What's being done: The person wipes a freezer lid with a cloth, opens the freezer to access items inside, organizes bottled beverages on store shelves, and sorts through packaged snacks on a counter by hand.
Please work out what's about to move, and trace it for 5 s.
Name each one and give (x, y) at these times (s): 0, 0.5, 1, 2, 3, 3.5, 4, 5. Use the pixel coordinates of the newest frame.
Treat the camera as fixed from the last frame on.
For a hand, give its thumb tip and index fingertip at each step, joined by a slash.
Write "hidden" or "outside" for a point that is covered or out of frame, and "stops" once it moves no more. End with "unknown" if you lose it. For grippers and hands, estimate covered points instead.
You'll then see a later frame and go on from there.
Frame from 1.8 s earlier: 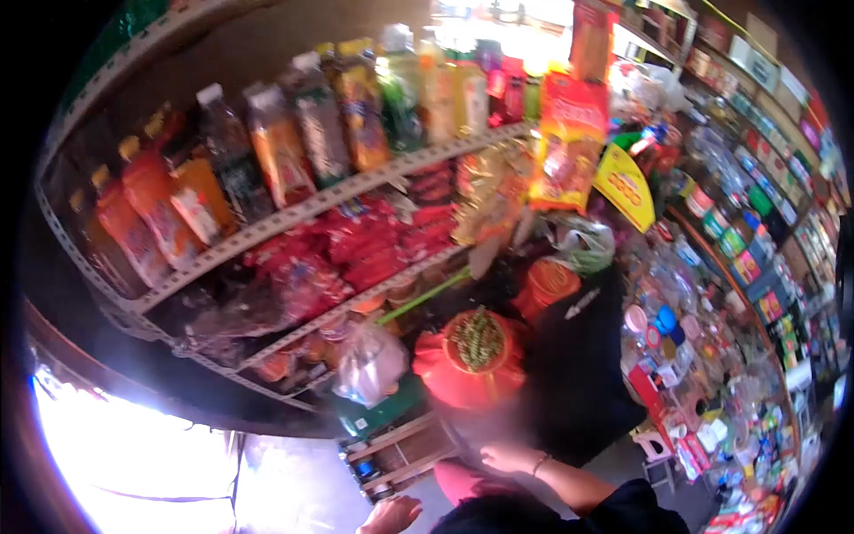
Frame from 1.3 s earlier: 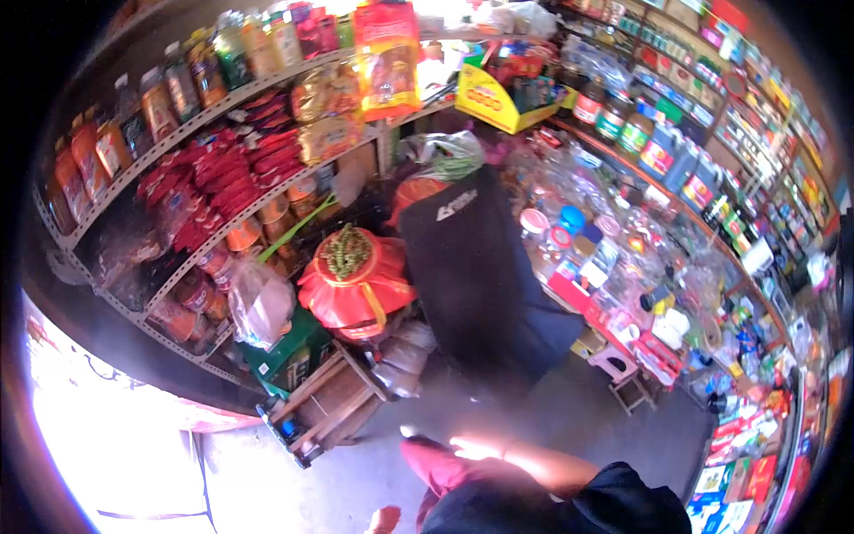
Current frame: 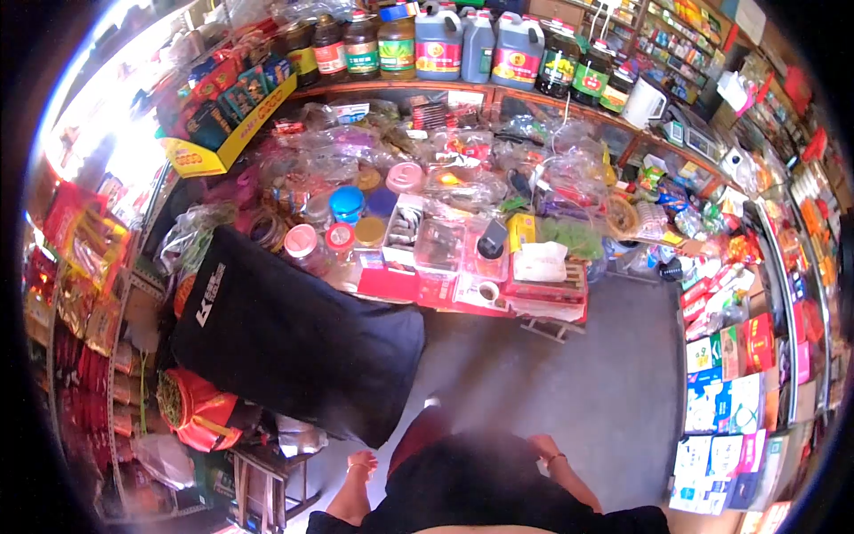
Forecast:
black rectangular device with display and cord: (518, 184) (518, 184) (518, 184) (517, 174) (547, 167) (549, 166) (555, 160) (558, 151)
left hand: (370, 448)/(373, 448) (411, 356)/(412, 359) (458, 302)/(458, 306) (434, 289)/(437, 295) (531, 151)/(535, 158) (540, 155)/(548, 166) (550, 168)/(541, 146) (555, 169)/(538, 151)
right hand: (527, 440)/(526, 444) (537, 367)/(533, 373) (572, 344)/(568, 348) (516, 174)/(525, 170) (559, 157)/(565, 152) (572, 159)/(562, 164) (571, 151)/(558, 151) (574, 138)/(562, 139)

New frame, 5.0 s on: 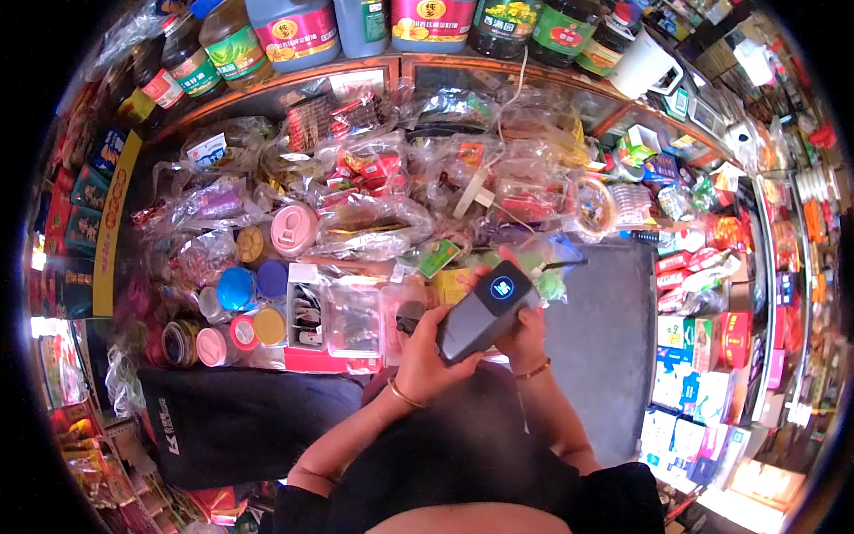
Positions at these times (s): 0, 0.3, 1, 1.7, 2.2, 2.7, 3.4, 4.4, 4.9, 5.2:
black rectangular device with display and cord: (487, 311) (490, 313) (519, 302) (490, 255) (480, 263) stops
white power strip with charger: (472, 192) (472, 192) (472, 192) (472, 192) (477, 188) (483, 201) hidden (486, 209) stops
left hand: (477, 354)/(449, 306) (482, 360)/(454, 309) (477, 326)/(468, 305) (426, 316)/(424, 314) (477, 195)/(457, 180) (480, 181)/(480, 186) (420, 189)/(421, 187) (428, 204)/(431, 200) (432, 222)/(436, 217) (438, 201)/(429, 183)
right hand: (522, 306)/(502, 251) (529, 312)/(503, 254) (547, 289)/(536, 284) (481, 234)/(500, 230) (499, 263)/(503, 256) (527, 315)/(525, 319) (456, 164)/(462, 151) (464, 193)/(465, 194) (461, 210)/(463, 213) (467, 188)/(465, 188)

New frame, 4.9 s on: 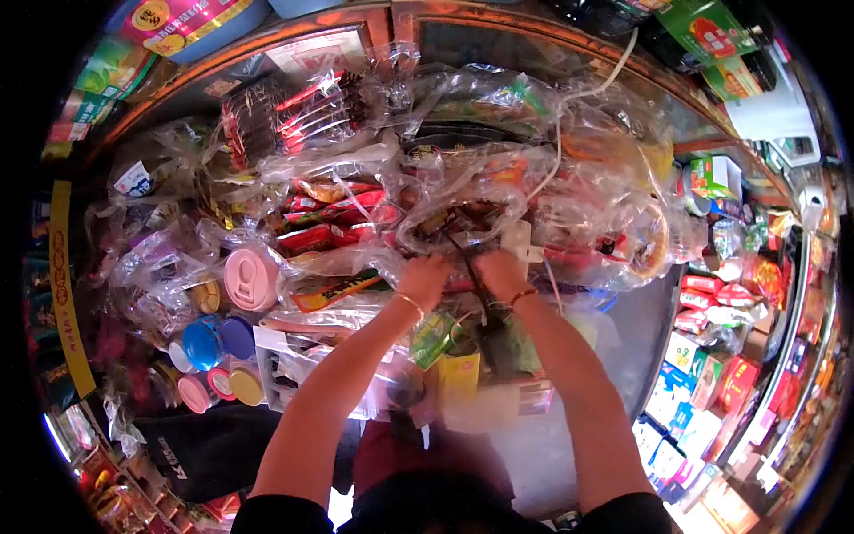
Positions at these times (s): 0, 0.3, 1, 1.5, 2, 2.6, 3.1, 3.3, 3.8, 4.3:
clear bag of dark green snack packets: (340, 280) (340, 280) (340, 280) (340, 280) (340, 280) (340, 280) (334, 277) (332, 282) (306, 303) (316, 293)
clear bag of dark brown snack packets: hidden hidden (341, 328) (341, 328) (341, 328) (341, 328) (341, 328) (336, 327) (320, 332) (306, 337)
long pink-handled tool: (314, 330) (314, 330) (314, 330) (314, 330) (314, 330) (314, 330) (304, 318) (309, 319) (310, 331) (314, 358)
left hand: (437, 284)/(443, 273) (448, 265)/(435, 233) (419, 293)/(412, 263) (422, 363)/(420, 342) (369, 334)/(380, 308) (349, 363)/(349, 344) (342, 341)/(330, 317) (346, 346)/(339, 335) (339, 354)/(339, 344) (345, 374)/(343, 360)
right hand: (481, 262)/(483, 263) (494, 241)/(491, 238) (474, 326)/(473, 315) (488, 388)/(473, 379) (415, 354)/(411, 340) (364, 359)/(355, 336) (361, 278)/(374, 280) (357, 284)/(368, 284) (327, 333)/(319, 323) (337, 324)/(315, 293)

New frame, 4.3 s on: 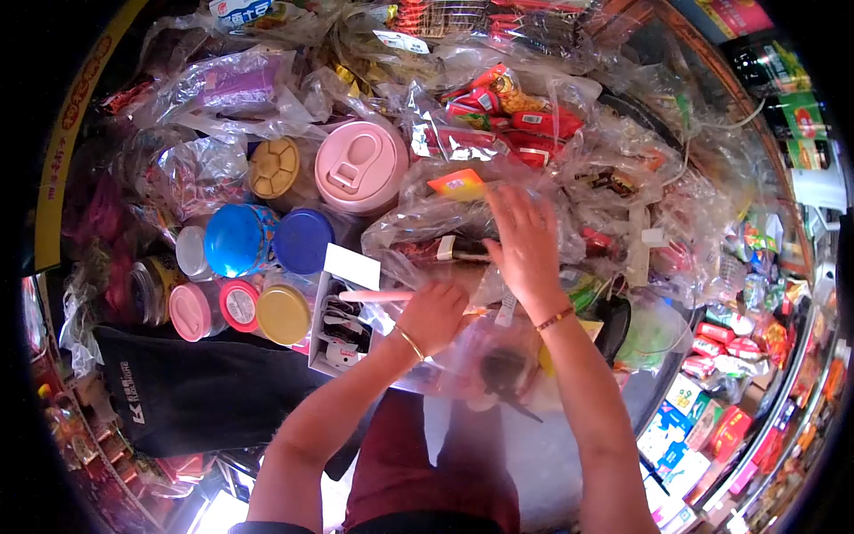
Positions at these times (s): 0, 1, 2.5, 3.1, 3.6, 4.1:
long orange snack packet: (467, 187) (467, 187) (640, 285) (668, 330) (664, 335) (705, 323)
clear bag of orange snack packets: (617, 147) (617, 147) (617, 147) (617, 147) (613, 168) (634, 164)
clear bag of dark green snack packets: (474, 200) (497, 205) (522, 212) (567, 215) stops
clear bag of dark brown snack packets: (447, 251) (481, 264) (500, 287) stops
long pink-handled tool: (400, 296) (390, 272) stops
left hand: (465, 319)/(465, 300) (425, 228)/(424, 213) (518, 228)/(529, 187) (611, 207)/(630, 175) (607, 228)/(615, 226) (650, 170)/(654, 160)
right hand: (495, 245)/(502, 190) (551, 278)/(556, 264) (645, 293)/(638, 279) (659, 346)/(656, 335) (653, 356)/(655, 340) (682, 346)/(687, 330)

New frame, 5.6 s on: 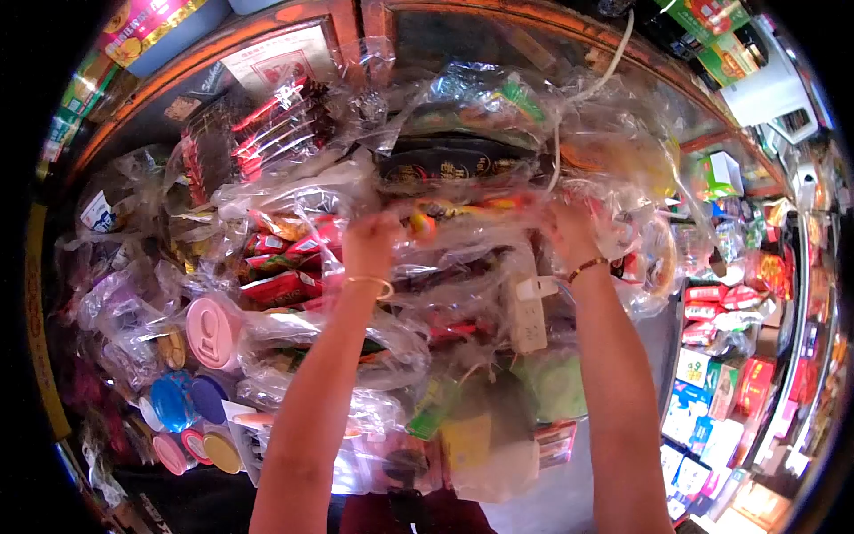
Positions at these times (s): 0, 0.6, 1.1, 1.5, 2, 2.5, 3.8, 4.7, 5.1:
long orange snack packet: (467, 211) (458, 214) (449, 213) (444, 214) (438, 218) stops
clear bag of orange snack packets: (467, 227) (464, 224) (458, 220) (453, 222) (457, 219) (438, 222) stops
clear bag of red snack packets: (290, 260) (290, 260) (290, 260) (290, 260) (290, 260) (290, 260) (278, 265) (312, 269) (297, 261)
left hand: (392, 230)/(391, 223) (381, 193)/(378, 201) (378, 205)/(381, 210) (361, 202)/(368, 203) (425, 252)/(431, 241) (410, 367)/(425, 351) (268, 358)/(268, 345) (225, 249)/(231, 268) (263, 372)/(269, 352)
right hand: (543, 200)/(546, 202) (545, 188)/(544, 204) (535, 183)/(529, 190) (542, 192)/(532, 195) (483, 262)/(483, 250) (473, 229)/(478, 215) outside (376, 206)/(372, 214) (389, 250)/(389, 267)

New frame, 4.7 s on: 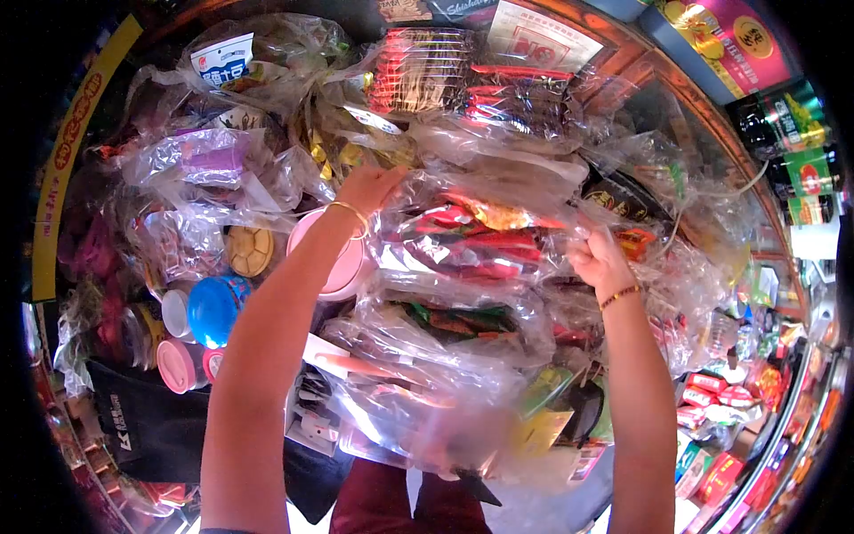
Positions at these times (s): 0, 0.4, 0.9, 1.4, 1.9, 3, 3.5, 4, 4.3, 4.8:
clear bag of red snack packets: (483, 234) (469, 223) stops
clear bag of dark green snack packets: (456, 320) (456, 320) (456, 314) (461, 308) (444, 298) stops
clear bag of dark brown snack packets: (427, 363) (427, 363) (427, 363) (443, 354) (434, 340) (391, 340) (391, 340) (391, 340) (391, 340) hidden
wrapped bundle of red and brown snack sticks: (420, 72) (420, 72) (420, 72) (420, 72) (420, 72) (420, 72) (423, 50) (461, 44) (483, 47) (462, 45)
left hand: (405, 172)/(394, 194) (410, 317)/(433, 299) (435, 355)/(445, 317) (426, 312)/(439, 293) (426, 383)/(434, 365) (374, 218)/(368, 192) (375, 219)/(368, 194) (374, 217)/(366, 193) stops
right hand: (580, 210)/(575, 215) (611, 254)/(599, 265) (503, 315)/(500, 321) (473, 364)/(479, 343) (491, 338)/(496, 328) (473, 65)/(482, 60) (473, 40)/(492, 41) (521, 46)/(534, 46) (535, 53)/(551, 57) (389, 133)/(400, 123)

